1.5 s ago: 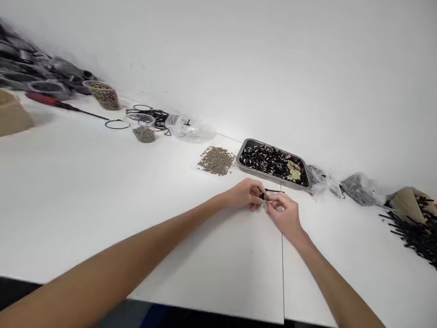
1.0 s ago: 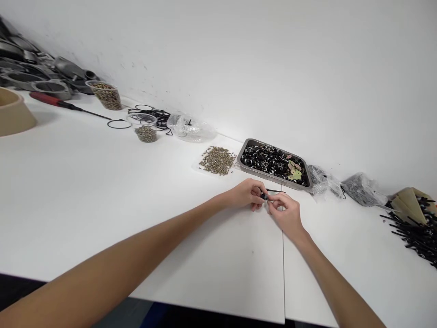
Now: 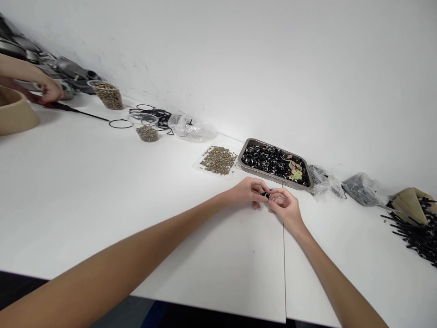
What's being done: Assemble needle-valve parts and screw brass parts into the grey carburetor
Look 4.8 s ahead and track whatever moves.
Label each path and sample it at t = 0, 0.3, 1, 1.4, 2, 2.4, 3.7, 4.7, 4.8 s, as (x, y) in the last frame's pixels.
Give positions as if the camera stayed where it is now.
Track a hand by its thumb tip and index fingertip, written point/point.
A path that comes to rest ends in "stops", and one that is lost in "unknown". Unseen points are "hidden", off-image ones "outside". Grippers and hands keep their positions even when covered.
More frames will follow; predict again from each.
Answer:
right hand: (267, 199)/(271, 194) (267, 200)/(273, 193) (265, 200)/(266, 196) (264, 201)/(267, 200) (264, 200)/(266, 199) (265, 200)/(268, 201) (272, 197)/(272, 201) (272, 193)/(271, 194) (276, 190)/(275, 192)

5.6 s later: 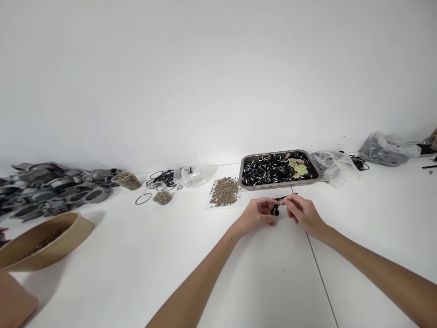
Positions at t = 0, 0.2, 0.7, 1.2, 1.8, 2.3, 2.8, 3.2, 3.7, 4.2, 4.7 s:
left hand: (280, 220)/(280, 206) (281, 220)/(280, 207) (281, 217)/(273, 204) (280, 216)/(269, 207) (281, 217)/(269, 208) (282, 219)/(273, 208) (282, 222)/(273, 211) (285, 220)/(276, 212) stops
right hand: (285, 200)/(283, 207) (285, 202)/(282, 211) (285, 199)/(282, 210) (281, 198)/(282, 210) (287, 194)/(287, 204) (290, 176)/(284, 171) (260, 161)/(260, 161) (269, 152)/(266, 152) (279, 186)/(279, 186) (271, 200)/(268, 202) (285, 192)/(282, 195)

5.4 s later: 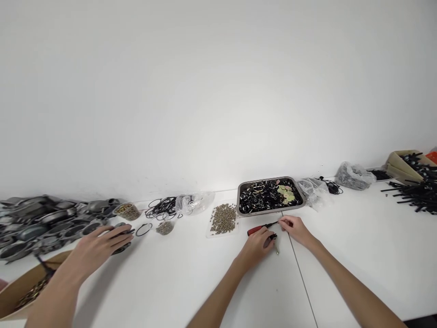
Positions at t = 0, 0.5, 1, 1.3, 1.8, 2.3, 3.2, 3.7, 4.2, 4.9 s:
grey carburetor: (122, 239) (122, 239) (122, 239) (122, 239) (122, 239) (129, 235) (111, 220) (256, 237) (266, 239) (286, 221)
left hand: (274, 239)/(275, 233) (244, 232)/(240, 244) (273, 238)/(275, 234) (262, 225)/(267, 221) (169, 207)/(177, 204) (138, 231)/(132, 223) (120, 210)/(106, 208) (258, 228)/(251, 218) (265, 237)/(265, 223) (275, 239)/(271, 229)
right hand: (279, 221)/(279, 226) (279, 221)/(279, 226) (280, 220)/(279, 224) (280, 217)/(281, 223) (281, 220)/(282, 225) (285, 217)/(285, 219) (298, 219)/(289, 213) (279, 233)/(273, 221) (270, 238)/(271, 232) (282, 221)/(292, 220)

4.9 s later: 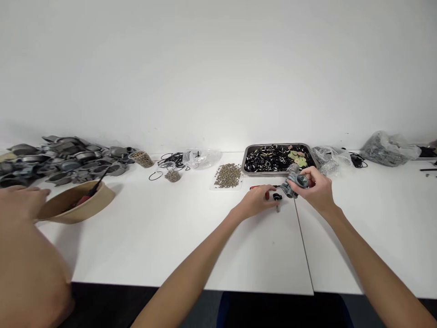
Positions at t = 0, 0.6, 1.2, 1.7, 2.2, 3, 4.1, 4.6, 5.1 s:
black lever with metal shaft: (277, 199) (268, 213) (263, 238) (261, 238) (274, 244) (274, 243) (271, 239) stops
grey carburetor: (296, 182) (294, 213) (288, 238) stops
left hand: (279, 203)/(276, 193) (272, 212)/(267, 214) (265, 230)/(258, 233) (265, 230)/(260, 234) (276, 238)/(274, 244) (275, 245)/(269, 239) (272, 241)/(271, 234) (269, 240)/(268, 232) (272, 243)/(270, 233)
right hand: (290, 183)/(302, 183) (287, 213)/(300, 209) (283, 259)/(291, 219) (281, 264)/(287, 219) (283, 262)/(289, 219) (282, 264)/(288, 219) (286, 257)/(289, 225) stops

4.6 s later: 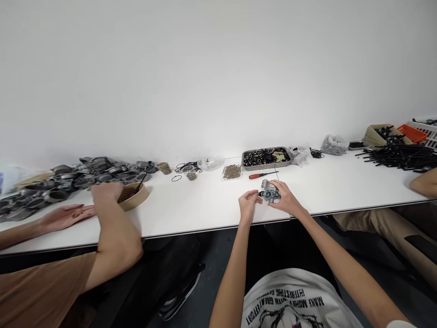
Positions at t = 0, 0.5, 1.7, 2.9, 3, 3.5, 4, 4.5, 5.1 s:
black lever with metal shaft: (261, 194) (261, 193) (257, 186) stops
grey carburetor: (270, 192) (271, 192) (264, 186) stops
red-handled screwdriver: (262, 175) (262, 175) (262, 175) (225, 163) (219, 164) (222, 164) stops
flat brass plate: hidden hidden hidden hidden hidden hidden hidden (274, 158) (263, 157)
left hand: (259, 191)/(259, 191) (261, 191)/(260, 191) (253, 193)/(256, 188) (219, 151)/(218, 157) (212, 154)/(210, 159) (218, 155)/(217, 160) (219, 159)/(216, 163) stops
right hand: (270, 202)/(268, 181) (270, 202)/(269, 181) (271, 195)/(261, 175) (279, 176)/(287, 174) (279, 172)/(288, 171) (274, 143)/(277, 143) (275, 160)/(275, 160) (274, 159)/(273, 160) (262, 157)/(259, 157)

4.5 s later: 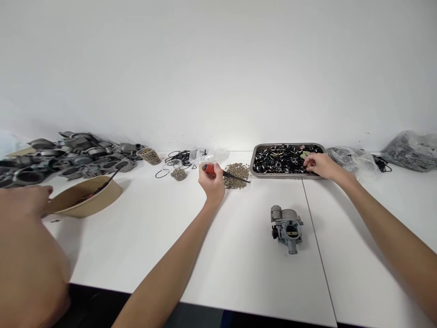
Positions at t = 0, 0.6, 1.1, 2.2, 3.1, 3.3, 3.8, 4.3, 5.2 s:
flat brass plate: (307, 164) (294, 170) (293, 221) (294, 229) (294, 228) (294, 227) (292, 229) (292, 229) (300, 246)
left hand: (218, 162)/(213, 168) (219, 161)/(215, 167) (221, 160)/(216, 166) (220, 161)/(218, 163) stops
right hand: (307, 167)/(305, 167) (294, 170)/(288, 168) (295, 218)/(290, 220) (294, 224)/(286, 222) (293, 229)/(283, 223) (291, 230)/(284, 223) (290, 243)/(286, 228) (302, 261)/(294, 246) (294, 237)/(304, 244)

